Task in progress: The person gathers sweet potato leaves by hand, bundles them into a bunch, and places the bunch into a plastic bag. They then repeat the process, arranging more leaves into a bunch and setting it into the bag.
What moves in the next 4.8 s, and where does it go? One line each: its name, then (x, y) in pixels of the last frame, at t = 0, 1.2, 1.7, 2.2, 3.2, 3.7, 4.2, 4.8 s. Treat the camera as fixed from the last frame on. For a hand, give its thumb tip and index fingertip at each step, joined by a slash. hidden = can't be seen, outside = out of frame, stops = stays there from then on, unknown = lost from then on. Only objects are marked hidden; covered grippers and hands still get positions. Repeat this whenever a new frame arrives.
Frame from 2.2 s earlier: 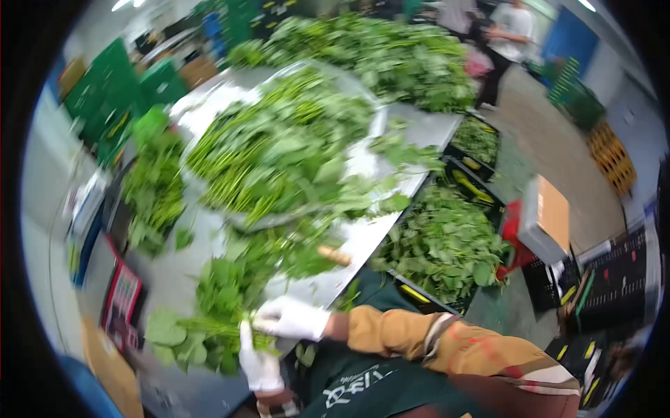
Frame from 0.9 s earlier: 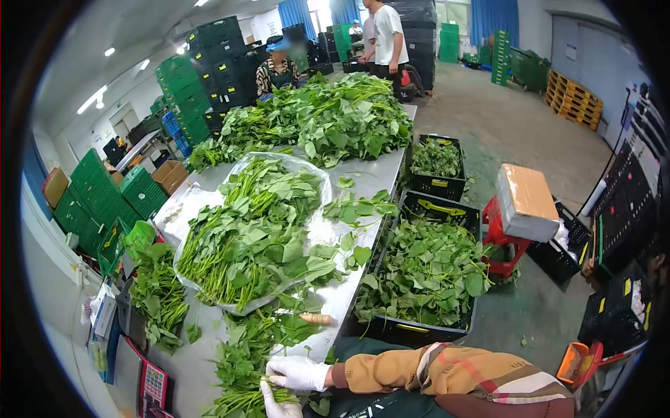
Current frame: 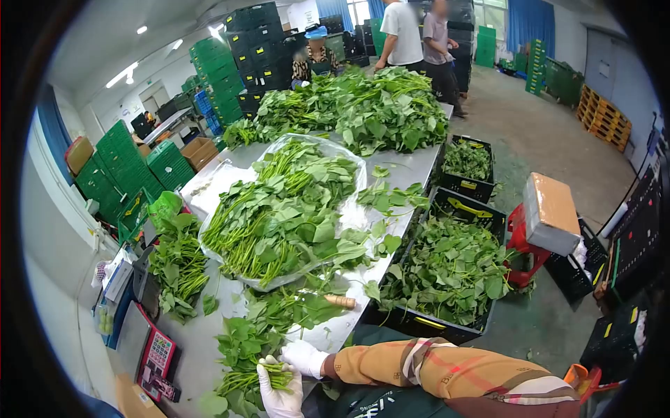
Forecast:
bunch of sweet potato leaves: (249, 378) (242, 386) (241, 374) (241, 383) (248, 370) (193, 380) (213, 355) (140, 354)
thin leafy sprig: hidden hidden hidden (262, 355) (280, 340) (282, 342) (264, 358) (265, 343)
left hand: (256, 367)/(263, 360) (275, 371)/(264, 363) (281, 374)/(271, 365) (264, 370)/(261, 362) (288, 374)/(296, 368) (237, 365)/(238, 358) (189, 380)/(193, 372) (163, 325)/(169, 322)
right hand: (286, 364)/(286, 358) (280, 364)/(267, 353) (280, 366)/(276, 360) (283, 340)/(280, 342) (308, 363)/(306, 362) (318, 348)/(317, 345) (312, 332)/(304, 326) (310, 335)/(302, 330)

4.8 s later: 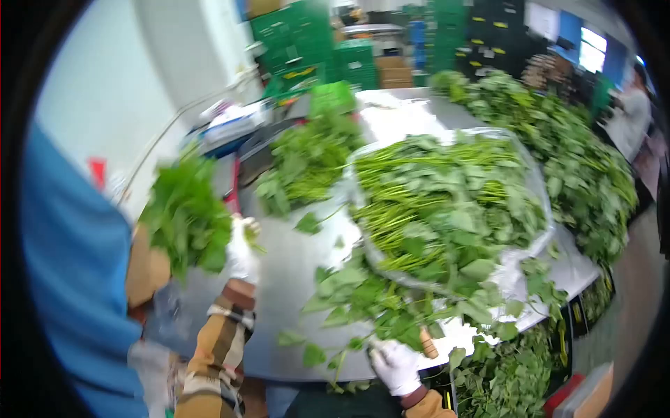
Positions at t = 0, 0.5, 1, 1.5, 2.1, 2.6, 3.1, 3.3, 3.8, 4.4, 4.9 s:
bunch of sweet potato leaves: (194, 214) (290, 166) (287, 181) stops
bunch of sweet potato leaves: hidden hidden hidden hidden hidden hidden hidden hidden (440, 163) (440, 163) (419, 162)
wooden-handled knife: (427, 342) (427, 342) (427, 342) (427, 342) (427, 342) (428, 343) (489, 356) (541, 366) (519, 317) hidden hidden
loose leaf trimmings: (389, 311) (389, 311) (389, 311) (389, 311) (389, 311) (403, 320) (452, 341) (502, 368) (489, 384) stops
thin leafy sprig: (337, 361) (367, 337) (367, 339) (367, 342) (339, 371) (389, 381) stops
left hand: (239, 219)/(250, 220) (297, 192)/(298, 194) (320, 175)/(313, 198) (320, 234)/(317, 230) (445, 291)/(456, 264) (385, 359)/(384, 331) (412, 376)/(408, 343) (476, 417)/(490, 389) (435, 366)/(436, 354) (389, 328)/(386, 312) (389, 326)/(386, 310)
right hand: (374, 352)/(373, 342) (383, 350)/(382, 336) (380, 352)/(380, 337) (379, 355)/(380, 344) (375, 355)/(376, 344) (430, 359)/(443, 344) (496, 373)/(503, 359) (538, 380)/(547, 370) (519, 329)/(530, 316) (399, 176)/(394, 146) (379, 180)/(378, 151)

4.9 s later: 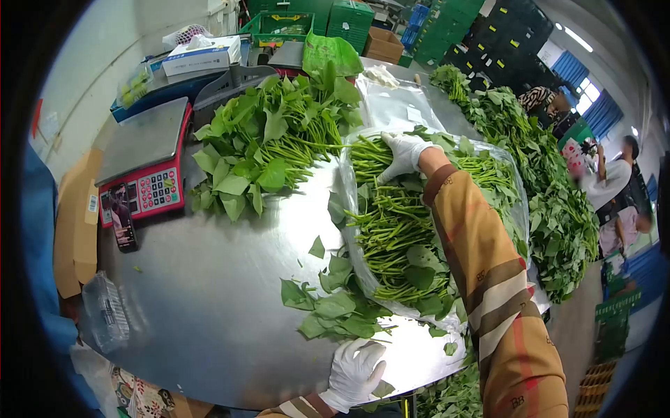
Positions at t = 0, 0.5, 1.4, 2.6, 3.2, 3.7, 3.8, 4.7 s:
bunch of sweet potato leaves: (419, 162) (412, 163) (454, 157) (489, 177) (503, 189) (500, 197) (508, 203) (542, 265)
left hand: (383, 364)/(383, 349) (384, 365)/(386, 349) (380, 367)/(380, 355) (380, 169)/(377, 163) (477, 190)/(478, 174) (445, 250)/(455, 231) (440, 250)/(450, 232) (422, 246)/(424, 223)
right hand: (383, 181)/(385, 140) (380, 186)/(380, 152) (427, 177)/(424, 152) (477, 199)/(476, 166) (504, 204)/(506, 176) (515, 208)/(522, 187) (526, 203)/(532, 186) (602, 280)/(605, 264)

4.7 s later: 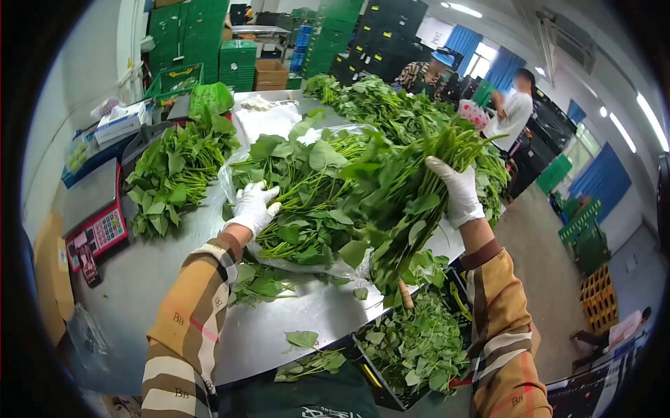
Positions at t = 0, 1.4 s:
bunch of sweet potato leaves: (410, 193) (310, 361)
left hand: (278, 205)/(276, 190) (305, 363)/(300, 305)
right hand: (429, 161)/(433, 150) (274, 386)/(263, 320)

